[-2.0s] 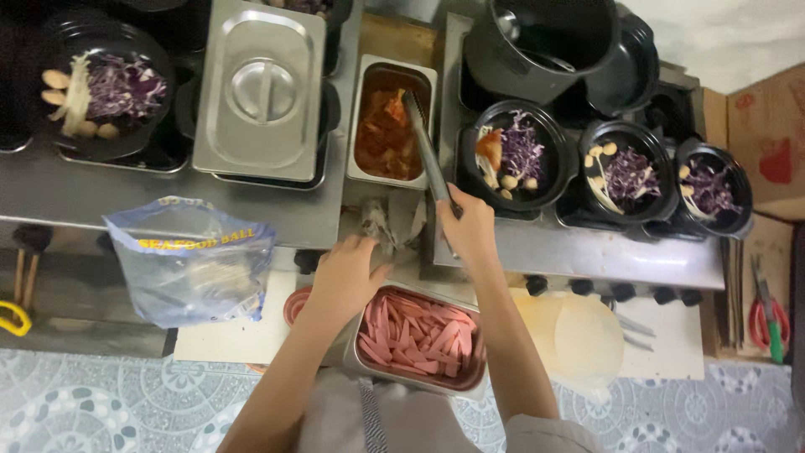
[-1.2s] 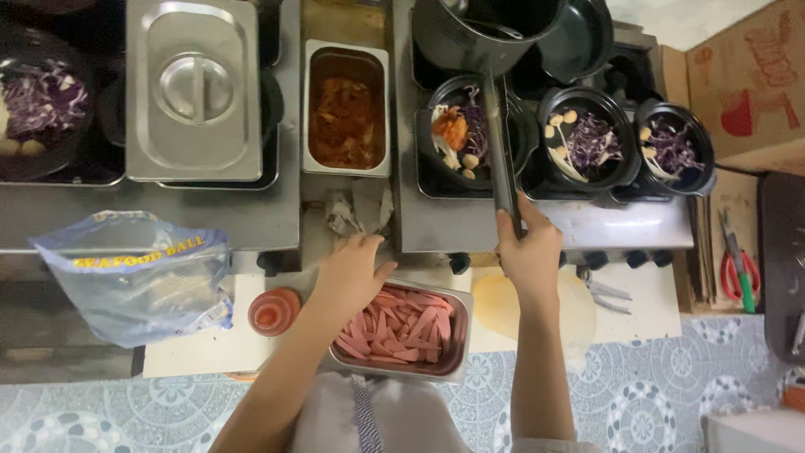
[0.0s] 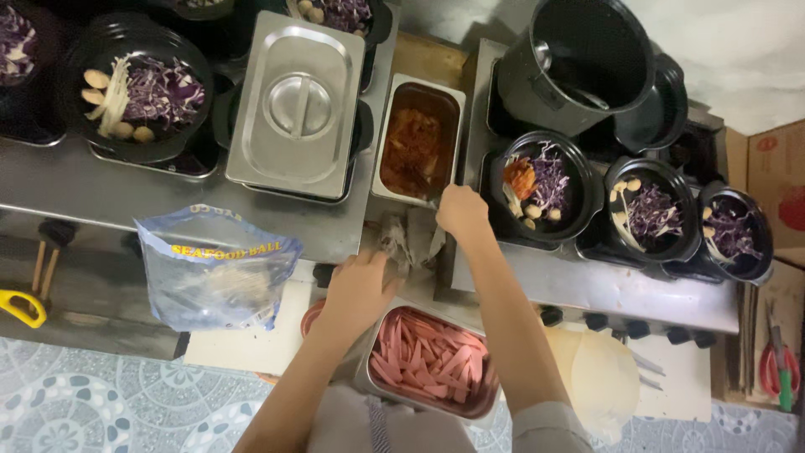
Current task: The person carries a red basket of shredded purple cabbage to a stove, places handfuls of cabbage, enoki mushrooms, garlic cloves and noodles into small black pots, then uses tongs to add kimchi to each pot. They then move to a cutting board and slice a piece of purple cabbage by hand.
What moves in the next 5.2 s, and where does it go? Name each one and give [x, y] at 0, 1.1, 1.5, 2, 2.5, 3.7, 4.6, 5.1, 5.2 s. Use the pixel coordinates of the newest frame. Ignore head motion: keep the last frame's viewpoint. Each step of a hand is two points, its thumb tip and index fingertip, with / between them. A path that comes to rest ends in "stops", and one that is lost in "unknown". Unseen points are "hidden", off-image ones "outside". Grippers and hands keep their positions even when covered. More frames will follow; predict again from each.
long metal tongs: [435, 189] [576, 224] [662, 267] [702, 254] [672, 272] [428, 178] [446, 200] [460, 197] [457, 196]
large kimchi clump: hidden [524, 136] [615, 171] [644, 185] [610, 201] [629, 207] stops
left hand: [399, 282]/[384, 259] [443, 305]/[436, 273] [463, 322]/[460, 289] [554, 340]/[542, 309] [576, 334]/[563, 304] [420, 281]/[402, 255] [420, 289]/[406, 262] [447, 307]/[434, 276] [443, 305]/[430, 275]
right hand: [447, 212]/[452, 205] [581, 286]/[586, 256] [662, 316]/[664, 288] [705, 300]/[705, 279] [687, 313]/[682, 292] [440, 212]/[449, 205] [461, 232]/[454, 219] [476, 241]/[476, 225] [468, 231]/[473, 212]

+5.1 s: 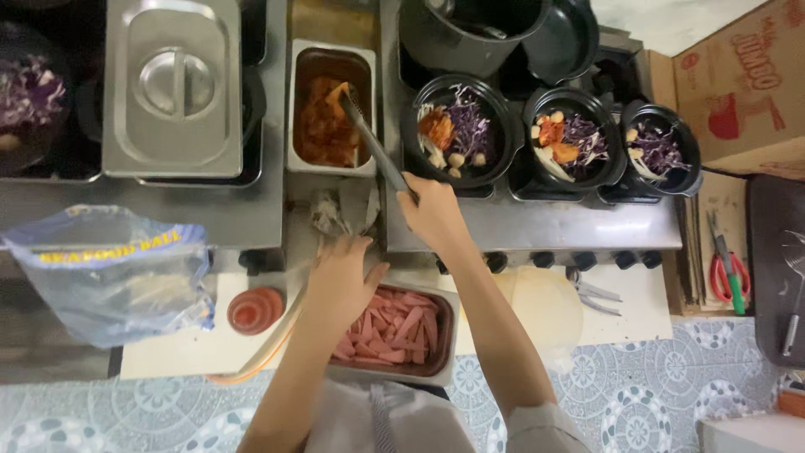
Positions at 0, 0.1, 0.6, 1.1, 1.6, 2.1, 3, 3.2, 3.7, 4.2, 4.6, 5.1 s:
long metal tongs: [380, 155] [375, 154] [411, 180] [663, 221] [683, 205] [530, 176] [357, 135] [358, 131] [372, 125] [450, 147] [637, 193] [680, 203]
orange kimchi piece: [337, 96] [334, 95] [349, 92] [656, 148] [651, 149] stops
orange kimchi piece: hidden hidden hidden hidden hidden hidden hidden hidden [323, 81] [379, 63] [603, 104] [653, 142]
left hand: [383, 269]/[367, 240] [379, 267]/[362, 240] [397, 270]/[383, 240] [545, 293]/[538, 260] [598, 282]/[588, 253] [507, 246]/[486, 220] [374, 257]/[351, 231] [375, 258]/[354, 233] [377, 254]/[357, 230] [420, 259]/[404, 229] [555, 285]/[545, 252] [612, 290]/[602, 263]
right hand: [404, 197]/[403, 181] [393, 189]/[397, 168] [435, 226]/[432, 203] [662, 278]/[666, 258] [682, 241]/[693, 224] [565, 231]/[559, 202] [374, 155]/[374, 152] [379, 150]/[380, 150] [397, 155]/[396, 136] [481, 194]/[475, 168] [656, 255]/[659, 231] [682, 235]/[695, 216]

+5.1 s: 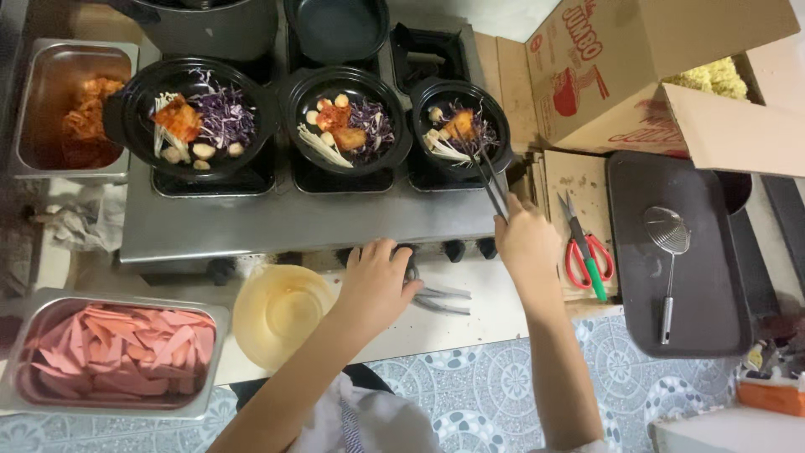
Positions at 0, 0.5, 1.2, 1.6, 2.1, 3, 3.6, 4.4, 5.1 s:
long metal tongs: [492, 184] [418, 158] [97, 162] [14, 174] [39, 197] [133, 190] [126, 129] outside hidden
rectangular steel lid: outside outside outside outside outside [143, 123] [132, 113] [98, 87] [98, 87]
left hand: [419, 285]/[407, 256] [381, 259]/[365, 230] [120, 263]/[87, 234] outside outside [158, 127]/[150, 124] [143, 128]/[140, 119] outside outside
right hand: [498, 218]/[511, 196] [447, 228]/[451, 201] [180, 220]/[174, 184] [88, 232]/[117, 201] [106, 262]/[128, 235] [171, 263]/[194, 238] [158, 183]/[174, 154] [31, 270]/[20, 255] outside

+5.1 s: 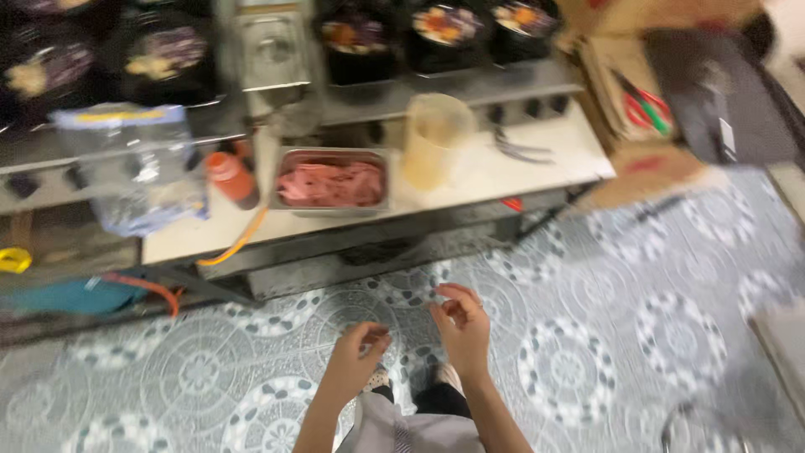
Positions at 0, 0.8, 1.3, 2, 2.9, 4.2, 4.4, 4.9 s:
left hand: [388, 338]/[387, 330] outside outside outside outside outside outside outside
right hand: [435, 309]/[438, 294] outside outside outside outside outside outside outside

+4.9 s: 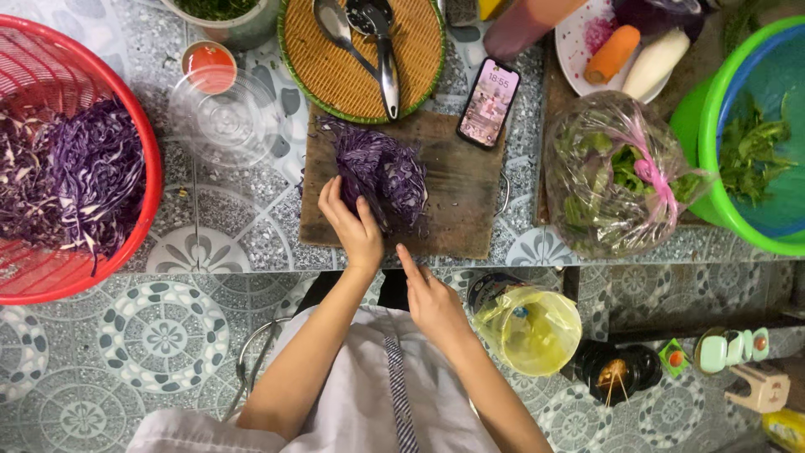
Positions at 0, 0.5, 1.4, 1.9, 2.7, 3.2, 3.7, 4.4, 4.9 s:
green-handled knife: [384, 224] [368, 179] [362, 107] [337, 104] [334, 142] [352, 145] [381, 132] [371, 98] [364, 130]
purple cabbage wedge: [356, 196] [353, 188] [343, 181] [338, 180] [335, 179] [337, 182] stops
left hand: [360, 186]/[334, 164] [357, 189]/[337, 172] [338, 177]/[323, 170] [338, 169]/[326, 165] stops
right hand: [410, 284]/[404, 246] [431, 279]/[415, 241] [423, 264]/[398, 221] [404, 244]/[377, 199] [412, 246]/[385, 204] [426, 260]/[407, 222] [428, 267]/[407, 228] [409, 254]/[385, 212] [415, 254]/[386, 214]

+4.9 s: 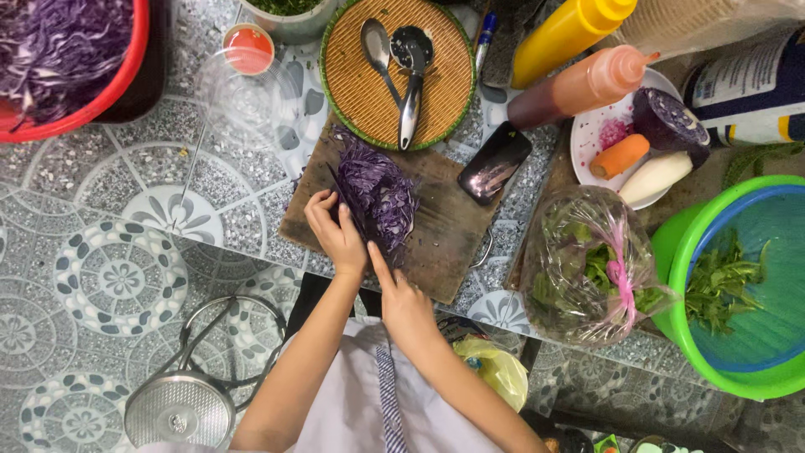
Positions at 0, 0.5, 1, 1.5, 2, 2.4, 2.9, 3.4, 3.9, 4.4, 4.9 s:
green-handled knife: [357, 216] [357, 210] [355, 209] [368, 222] [377, 238] [367, 239] [358, 233] [363, 235] [364, 231] [363, 235] [355, 227]
right hand: [390, 289]/[375, 244] [390, 279]/[372, 233] [385, 274]/[370, 226] [395, 278]/[382, 234] [404, 313]/[404, 271] [395, 312]/[388, 268] [391, 310]/[379, 264] [387, 307]/[382, 263] [391, 304]/[385, 258] [384, 307]/[380, 263] [383, 305]/[375, 258]

